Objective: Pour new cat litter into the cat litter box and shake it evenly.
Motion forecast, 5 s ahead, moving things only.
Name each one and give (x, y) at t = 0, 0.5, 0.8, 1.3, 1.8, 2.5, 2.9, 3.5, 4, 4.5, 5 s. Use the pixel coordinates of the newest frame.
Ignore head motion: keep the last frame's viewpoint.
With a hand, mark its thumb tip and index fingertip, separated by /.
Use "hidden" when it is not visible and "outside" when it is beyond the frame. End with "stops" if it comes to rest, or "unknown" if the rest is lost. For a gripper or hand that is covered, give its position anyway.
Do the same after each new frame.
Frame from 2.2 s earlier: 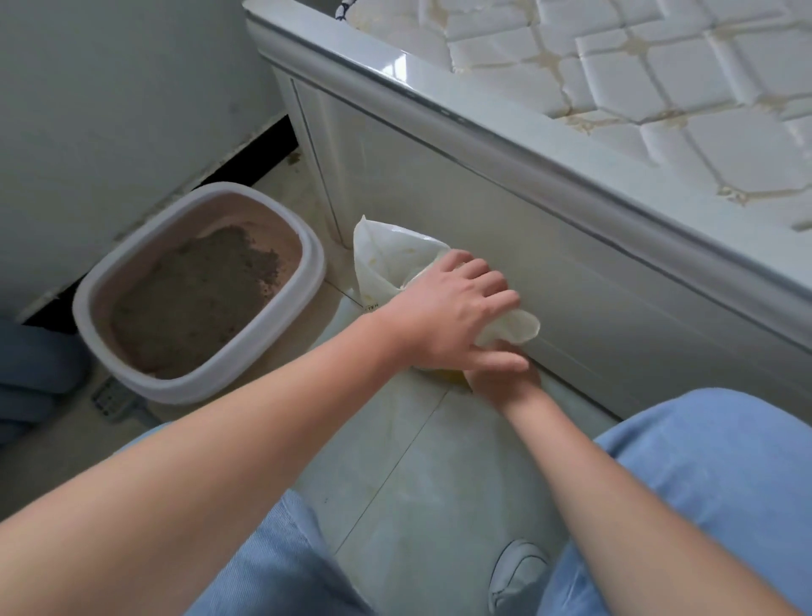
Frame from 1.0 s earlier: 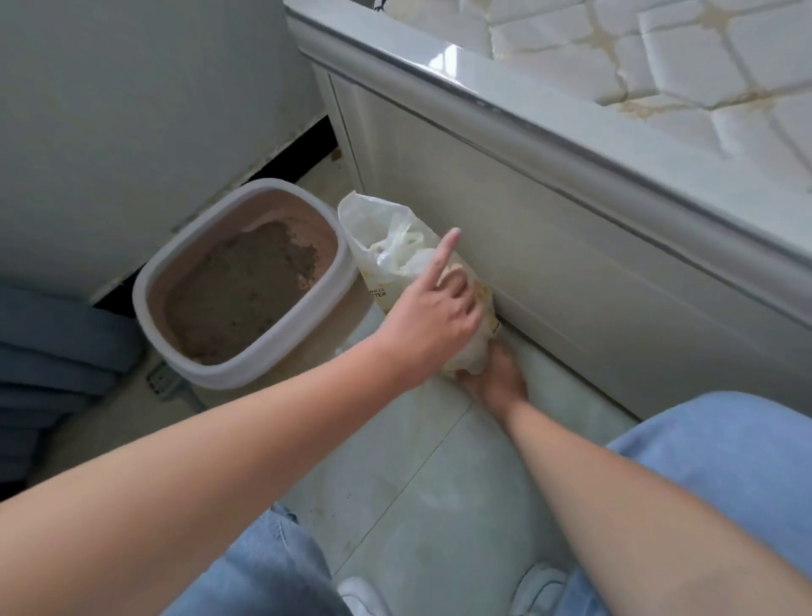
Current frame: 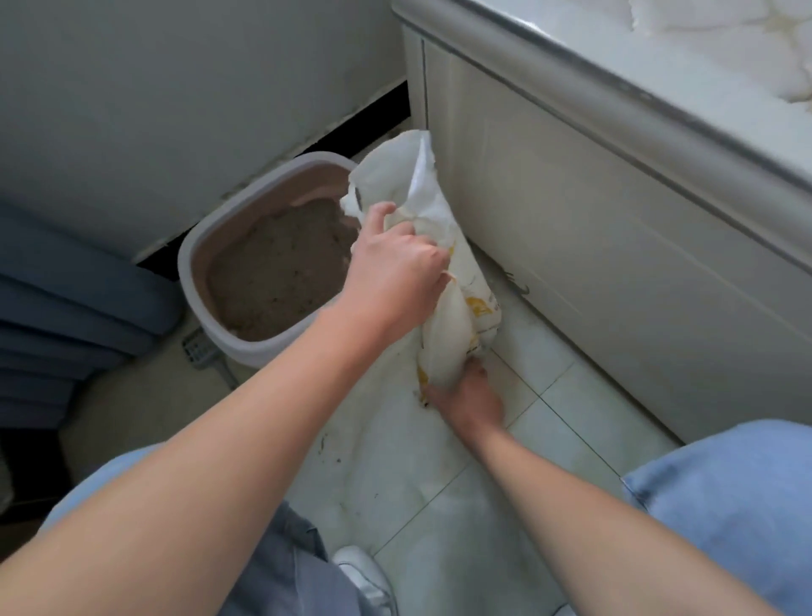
white and yellow cat litter bag: (447, 282) (457, 259) (439, 259) (400, 272) (379, 277) (387, 276) (374, 263) (358, 279) (349, 281) (334, 281) (350, 276)
left hand: (436, 276)/(428, 283) (439, 273)/(437, 285) (414, 264)/(409, 276) (346, 226)/(351, 229) (355, 237)/(355, 246) (366, 215)/(359, 228) (350, 194)/(349, 209) (310, 226)/(306, 230) (300, 225)/(297, 216) (275, 223)/(274, 210) (292, 201)/(300, 194)
right hand: (424, 385)/(463, 368) (439, 343)/(465, 357) (486, 336)/(487, 343) (493, 258)/(505, 270) (463, 261)/(475, 274) (440, 325)/(468, 308) (471, 284)/(473, 295) (430, 262)/(444, 271) (397, 243)/(403, 248) (380, 229)/(376, 230) (409, 235)/(410, 236)

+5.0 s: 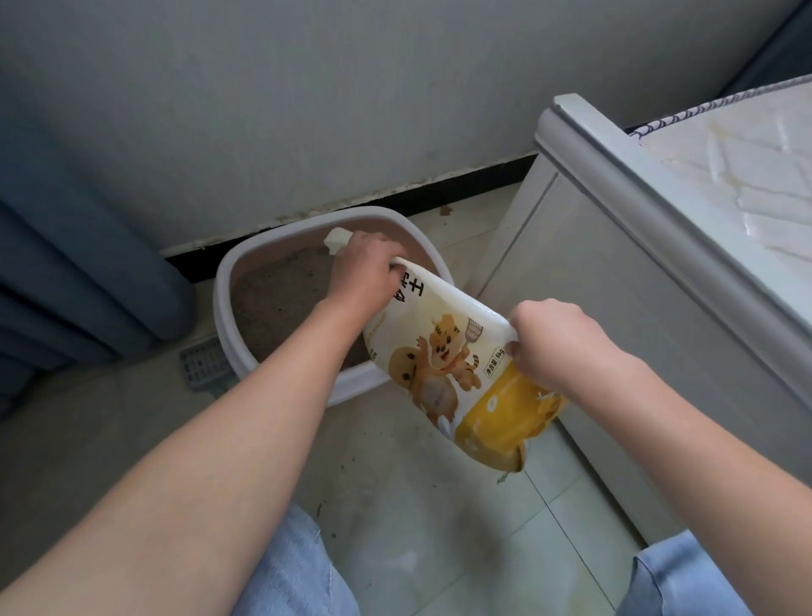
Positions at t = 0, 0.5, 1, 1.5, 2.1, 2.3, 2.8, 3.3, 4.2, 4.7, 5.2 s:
white and yellow cat litter bag: (444, 356) (447, 349) (444, 350) (450, 353) (444, 357) (450, 360) (471, 349) (521, 359) (557, 349) (540, 354) (543, 352)
left hand: (398, 265)/(405, 259) (400, 263)/(398, 268) (442, 283)/(432, 287) (466, 298)/(455, 300) (411, 307)/(387, 245) (380, 317)/(388, 286) (403, 263)/(401, 274) (529, 250)/(516, 261) (551, 248)/(547, 247) (548, 288)/(544, 221) (550, 296)/(516, 274)
right hand: (526, 340)/(527, 342) (530, 340)/(545, 350) (547, 362)/(556, 375) (509, 337)/(511, 319) (500, 325)/(494, 328) (504, 324)/(498, 329) (543, 315)/(535, 327) (576, 319)/(587, 340) (655, 337)/(654, 346) (630, 371)/(627, 388) (628, 359)/(582, 405)

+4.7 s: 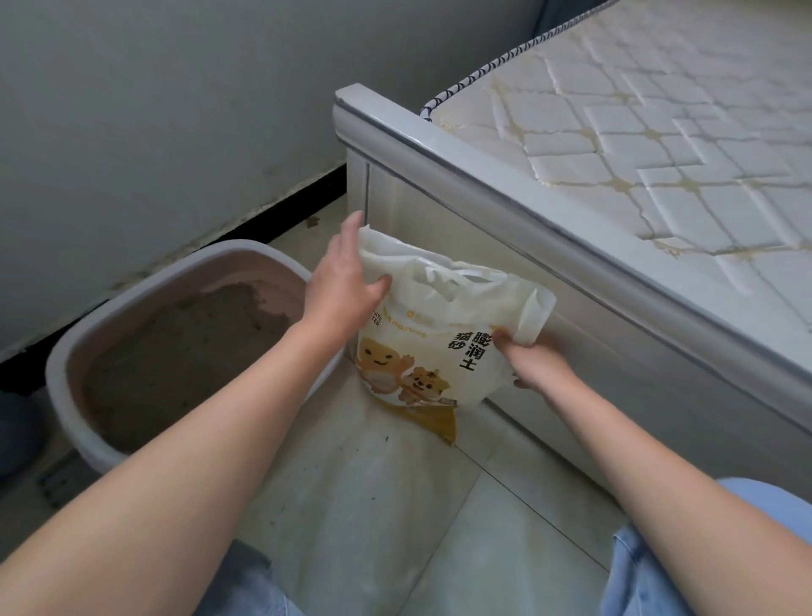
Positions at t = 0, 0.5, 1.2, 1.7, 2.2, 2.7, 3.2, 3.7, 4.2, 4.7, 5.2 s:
pink litter box with white rim: (193, 356) (193, 356) (193, 356) (193, 356) (193, 356) (193, 356) (198, 371) (202, 369) (198, 370) (170, 390) (135, 377)
left hand: (390, 276)/(363, 214) (396, 283)/(366, 271) (313, 312)/(305, 325) (234, 340)/(220, 358) (149, 409)/(127, 435) (147, 424)/(121, 425) (154, 447)/(122, 432) (140, 442)/(101, 448) (120, 449)/(120, 465) (76, 467)/(87, 478) (51, 462)/(35, 477)
right hand: (492, 327)/(500, 340) (484, 317)/(462, 372) (329, 352)/(326, 334) (282, 353)/(295, 350) (240, 365)/(247, 370) (258, 365)/(264, 337) (298, 350)/(310, 312) (319, 325)/(341, 313) (311, 324)/(338, 326) (295, 338)/(310, 344) (296, 345)/(303, 350)

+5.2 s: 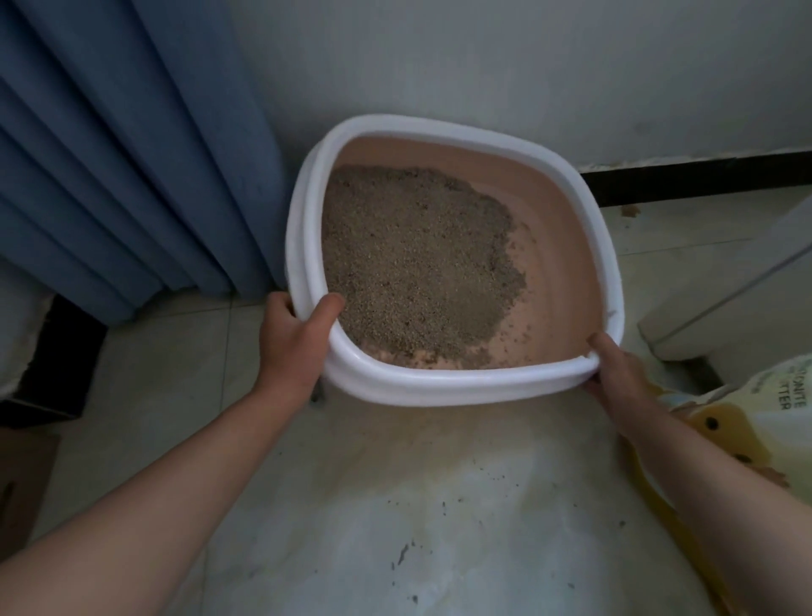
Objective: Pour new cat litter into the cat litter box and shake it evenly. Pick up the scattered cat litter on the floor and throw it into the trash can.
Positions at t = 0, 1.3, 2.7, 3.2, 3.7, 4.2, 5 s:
pink litter box with white rim: (450, 260) (468, 295) (474, 289) (475, 283) (490, 272) stops
left hand: (336, 297)/(315, 302) (336, 316)/(329, 334) (358, 329)/(344, 342) (342, 333)/(316, 306) (236, 429)/(208, 388) (178, 502)/(160, 503) (154, 532)/(145, 517)
right hand: (588, 334)/(579, 344) (620, 324)/(608, 342) (617, 312)/(615, 340) (565, 300)/(603, 301) (311, 403)/(320, 355) (239, 480)/(255, 451) (231, 513)/(251, 489)

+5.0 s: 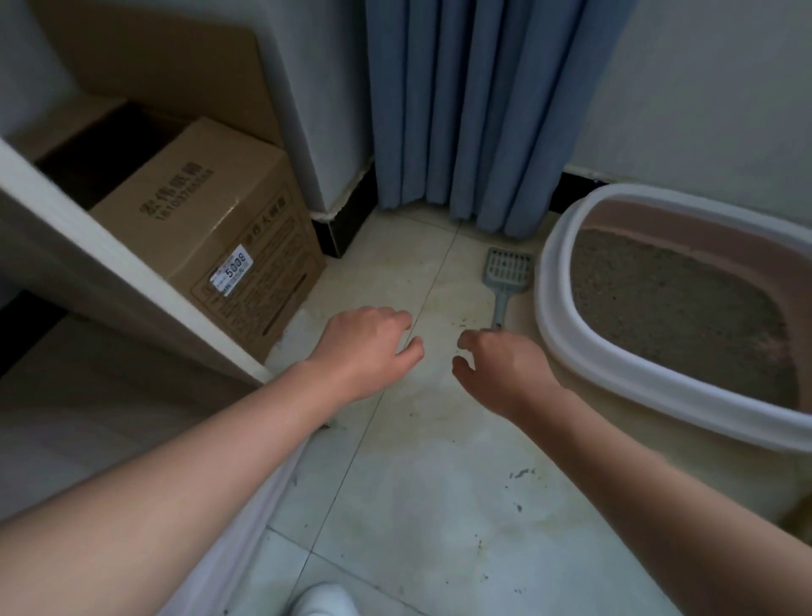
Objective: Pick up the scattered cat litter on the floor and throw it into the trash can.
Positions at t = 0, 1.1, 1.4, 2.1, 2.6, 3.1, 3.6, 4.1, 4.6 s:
small bunch of litter granules: (463, 321) (463, 321) (463, 321) (462, 323) (439, 327) (414, 332) (409, 331) stops
left hand: (420, 333)/(404, 326) (402, 290)/(429, 306) (390, 293)/(423, 299) (389, 296)/(425, 303) (427, 301)/(459, 296) (420, 302)/(447, 291) (400, 300)/(434, 293) (395, 300)/(429, 294) (395, 302)/(429, 300)
right hand: (456, 353)/(464, 349) (482, 337)/(486, 323) (474, 326)/(468, 309) (473, 323)/(464, 320) (437, 319)/(424, 315) (455, 307)/(439, 302) (470, 339)/(472, 328) (470, 324)/(469, 323) (456, 309)/(453, 310)

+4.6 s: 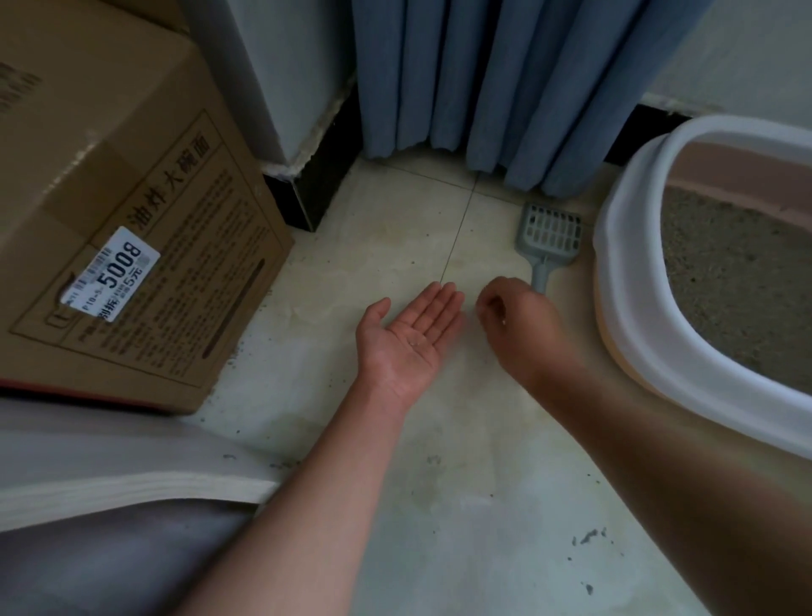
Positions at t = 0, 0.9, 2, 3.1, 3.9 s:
left hand: (399, 299)/(447, 293) (401, 300)/(440, 285) stops
right hand: (487, 306)/(482, 308) (487, 320)/(483, 312) (477, 296)/(473, 303) (493, 312)/(489, 318) (498, 343)/(496, 346)

